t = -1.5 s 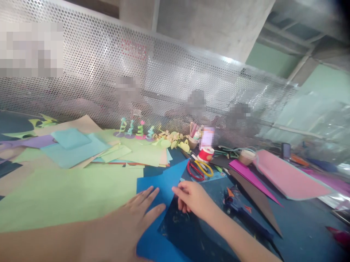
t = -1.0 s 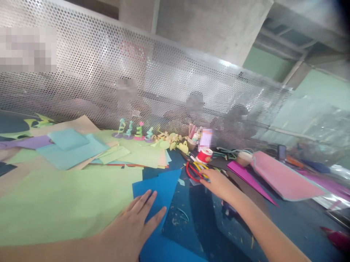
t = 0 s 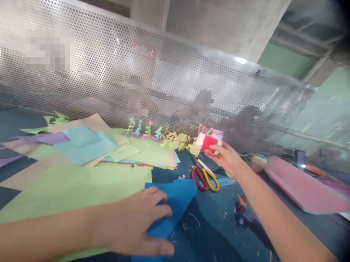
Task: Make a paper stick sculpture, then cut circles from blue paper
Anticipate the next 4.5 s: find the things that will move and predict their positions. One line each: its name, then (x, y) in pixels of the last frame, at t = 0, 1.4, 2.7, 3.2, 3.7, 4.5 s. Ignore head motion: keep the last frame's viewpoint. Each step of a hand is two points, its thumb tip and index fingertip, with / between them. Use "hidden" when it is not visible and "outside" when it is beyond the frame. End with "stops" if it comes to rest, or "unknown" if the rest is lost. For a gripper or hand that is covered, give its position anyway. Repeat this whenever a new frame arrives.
red and white paper cup: (206, 143) (158, 185) (159, 191) (160, 194) (153, 199) (149, 198)
dark blue paper sheet: (161, 210) (144, 238) stops
white marker with black end: (204, 166) (212, 161) (184, 198) (184, 199) (176, 220) (159, 245)
left hand: (165, 256)/(171, 219) (162, 198)/(162, 175) (157, 210)/(170, 164) (166, 211)/(176, 184) (168, 188)/(173, 187) (163, 191)/(168, 190)
right hand: (209, 149)/(212, 142) (209, 160)/(213, 165) (176, 199)/(178, 201) (176, 199)/(176, 202) (172, 216)/(171, 224) (163, 240)/(152, 238)

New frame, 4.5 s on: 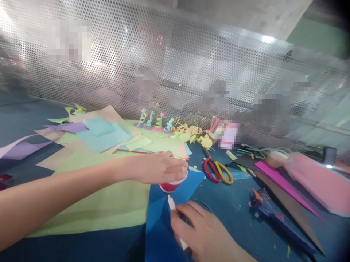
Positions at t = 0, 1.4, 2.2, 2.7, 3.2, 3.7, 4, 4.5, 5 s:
red and white paper cup: (172, 181) (171, 182) (171, 183) (169, 182) (168, 182) (170, 182) (172, 183) (178, 163) (176, 165)
white marker with black end: (179, 226) (196, 211) (193, 207) (170, 210) (181, 224) (201, 194) (211, 173) (213, 176) (216, 176)
left hand: (182, 177)/(185, 177) (178, 178)/(189, 173) (180, 177)/(187, 175) (176, 177)/(187, 177) (174, 178)/(186, 177) (180, 177)/(188, 173) (188, 183)/(191, 170) (188, 169)/(189, 151) (188, 168)/(188, 151)
right hand: (183, 221)/(171, 219) (190, 207)/(187, 211) (181, 203)/(187, 207) (164, 203)/(165, 211) (172, 211)/(174, 222) (189, 189)/(196, 195) (207, 166)/(211, 175) (207, 170)/(206, 171) (210, 167)/(215, 179)

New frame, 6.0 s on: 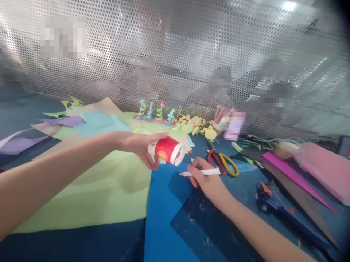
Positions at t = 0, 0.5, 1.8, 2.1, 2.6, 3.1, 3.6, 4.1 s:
red and white paper cup: (167, 151) (167, 151) (172, 162) (173, 163) (176, 164) stops
white marker with black end: (201, 172) (201, 174) (247, 149) (249, 146) (239, 173) (233, 165) (229, 172) (256, 132)
black marker cap: hidden hidden hidden hidden (196, 163) (193, 153) (194, 167) hidden
left hand: (168, 134)/(167, 161) (169, 134)/(167, 162) (179, 172)/(190, 148) (186, 159)/(193, 144) (198, 168)/(201, 165) (193, 156)/(193, 152) (197, 173)/(203, 164) (192, 151)/(193, 130)
right hand: (188, 166)/(196, 173) (187, 169)/(196, 174) (244, 156)/(241, 150) (238, 147)/(238, 144) (224, 161)/(214, 164) (243, 152)/(250, 167) (228, 154)/(234, 169) (244, 130)/(241, 133)

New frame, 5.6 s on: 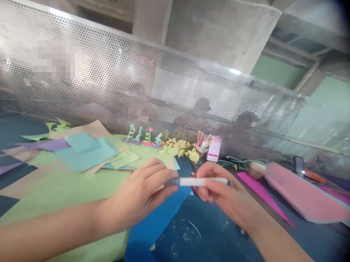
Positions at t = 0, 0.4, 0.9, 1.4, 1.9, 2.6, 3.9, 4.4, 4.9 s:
red and white paper cup: hidden hidden hidden hidden hidden (153, 194) (160, 194) (160, 198) (160, 198)
white marker with blue end: (202, 182) (216, 202) (233, 202) (222, 199) (265, 193) (230, 180) (184, 188) (184, 199) (182, 207)
blue-grey marker cap: (172, 182) (185, 204) (198, 202) (190, 205) (198, 173) hidden hidden hidden hidden
left hand: (175, 187)/(179, 181) (186, 211)/(175, 210) (201, 215)/(189, 215) (195, 218)/(182, 216) (199, 185)/(189, 191) (159, 206)/(170, 176) (166, 203)/(174, 180) (164, 189)/(176, 185) (166, 194)/(173, 188)
right hand: (201, 178)/(200, 181) (193, 186)/(202, 201) (210, 187)/(219, 206) (197, 191)/(210, 208) (228, 168)/(214, 166) (224, 183)/(225, 181) (182, 179)/(181, 187) (180, 194)/(185, 201) (176, 201)/(181, 207)

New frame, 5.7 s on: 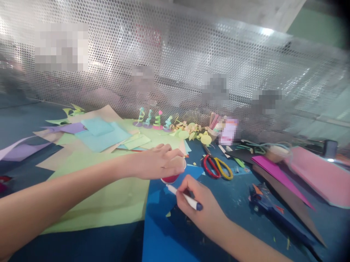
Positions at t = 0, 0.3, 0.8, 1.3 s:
white marker with blue end: (185, 197) (173, 195) (182, 203) (194, 191)
left hand: (181, 169)/(186, 164) (174, 171)/(182, 173) (177, 173)/(183, 170) (178, 172)/(184, 168)
right hand: (180, 193)/(184, 199) (170, 192)/(170, 197) (179, 200)/(180, 207) (190, 188)/(194, 191)

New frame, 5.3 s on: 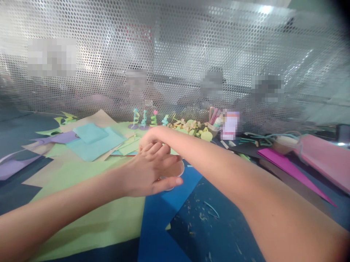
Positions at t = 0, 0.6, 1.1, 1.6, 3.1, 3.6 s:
red and white paper cup: (172, 175) (174, 175) (177, 177) (178, 177) (155, 125) (157, 157)
white marker with blue end: hidden hidden hidden (188, 160) (220, 152) (215, 152)
left hand: (180, 182)/(182, 161) (182, 181)/(186, 161) (183, 180)/(188, 161) (184, 179)/(188, 164) (140, 101)/(156, 106) (159, 136)/(162, 149)
right hand: (134, 152)/(139, 150) (162, 158)/(162, 157) (173, 151)/(178, 155) (184, 153)/(185, 162) (228, 147)/(217, 145) (218, 149)/(217, 152)

